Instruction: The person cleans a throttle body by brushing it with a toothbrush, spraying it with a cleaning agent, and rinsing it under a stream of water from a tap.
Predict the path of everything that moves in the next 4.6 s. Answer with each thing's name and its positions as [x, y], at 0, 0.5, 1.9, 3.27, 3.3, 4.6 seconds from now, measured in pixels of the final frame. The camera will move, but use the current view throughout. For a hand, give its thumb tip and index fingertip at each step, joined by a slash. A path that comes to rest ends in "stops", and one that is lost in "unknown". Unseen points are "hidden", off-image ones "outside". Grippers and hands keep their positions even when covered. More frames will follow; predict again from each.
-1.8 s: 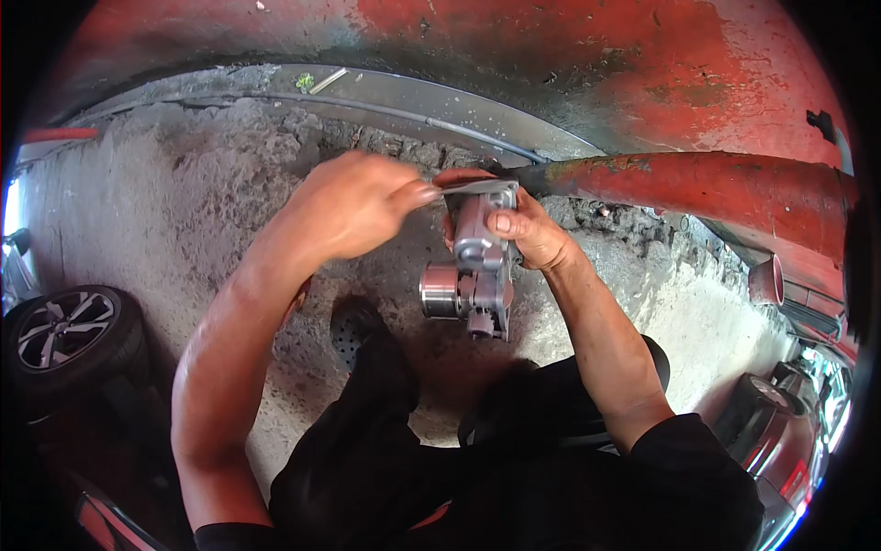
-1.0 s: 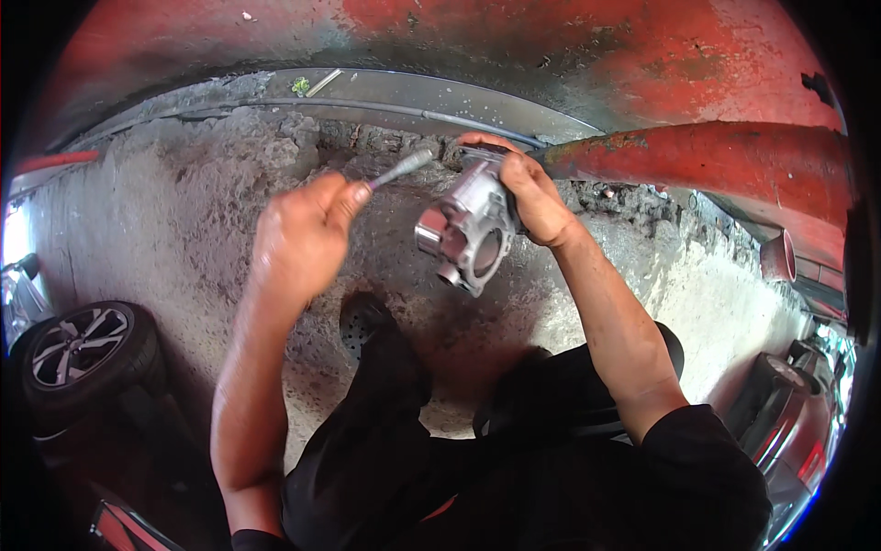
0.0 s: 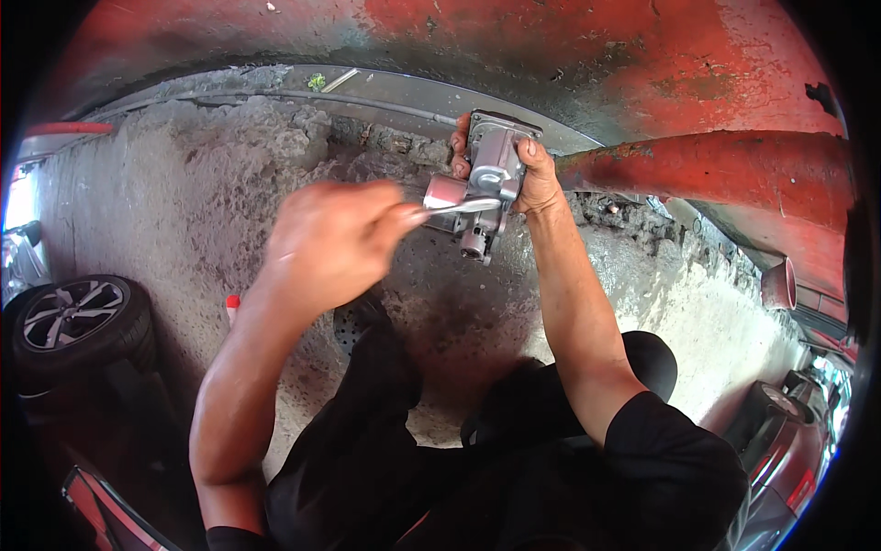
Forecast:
silver metal throttle body: [487, 185] [481, 155] [498, 145] [490, 153] [489, 148] [482, 159]
purple and white toothbrush: [428, 212] [398, 138] [452, 199] [437, 223] [436, 217] [434, 193]
left hand: [405, 211]/[381, 215] [446, 149]/[441, 139] [444, 220]/[431, 223] [444, 209]/[432, 216] [441, 211]/[429, 220] [421, 211]/[418, 207]
right hand: [522, 146]/[463, 122] [560, 113]/[479, 86] [544, 136]/[499, 115] [532, 140]/[490, 123] [534, 139]/[492, 122] [526, 144]/[484, 127]

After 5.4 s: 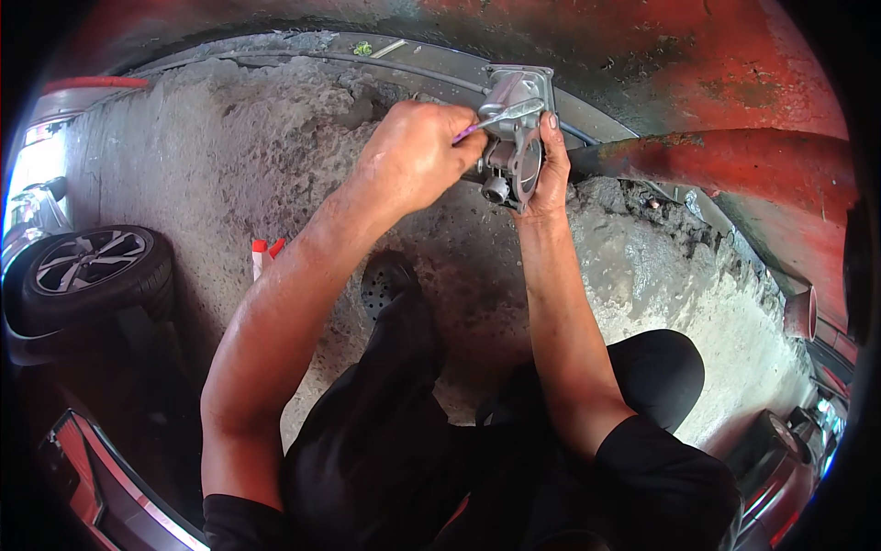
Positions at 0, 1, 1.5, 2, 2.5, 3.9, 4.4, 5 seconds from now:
silver metal throttle body: [515, 135] [524, 127] [524, 128] [543, 128] [529, 122] [506, 124] stops
purple and white toothbrush: [472, 129] [439, 174] [482, 178] [449, 201] [493, 148] [467, 164] [440, 169] [470, 159]
left hand: [475, 141]/[461, 139] [430, 190]/[428, 185] [481, 176]/[480, 200] [453, 210]/[444, 233] [494, 141]/[470, 151] [475, 159]/[465, 191] [430, 164]/[420, 180] [456, 170]/[455, 161]
right hand: [552, 113]/[516, 102] [568, 118]/[524, 99] [566, 119]/[521, 101] [569, 126]/[532, 107] [560, 111]/[527, 106] [552, 115]/[521, 102] stops

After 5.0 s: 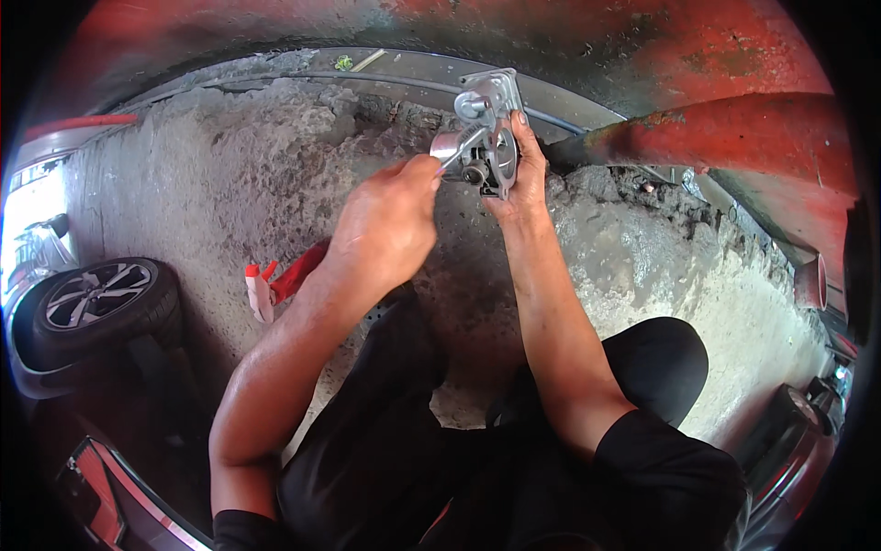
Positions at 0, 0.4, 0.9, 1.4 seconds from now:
left hand: [429, 179]/[428, 170] [439, 173]/[428, 177] [423, 190]/[415, 194] [429, 179]/[426, 184]
right hand: [523, 114]/[496, 110] [511, 111]/[474, 110] [513, 112]/[494, 113] [528, 113]/[529, 115]

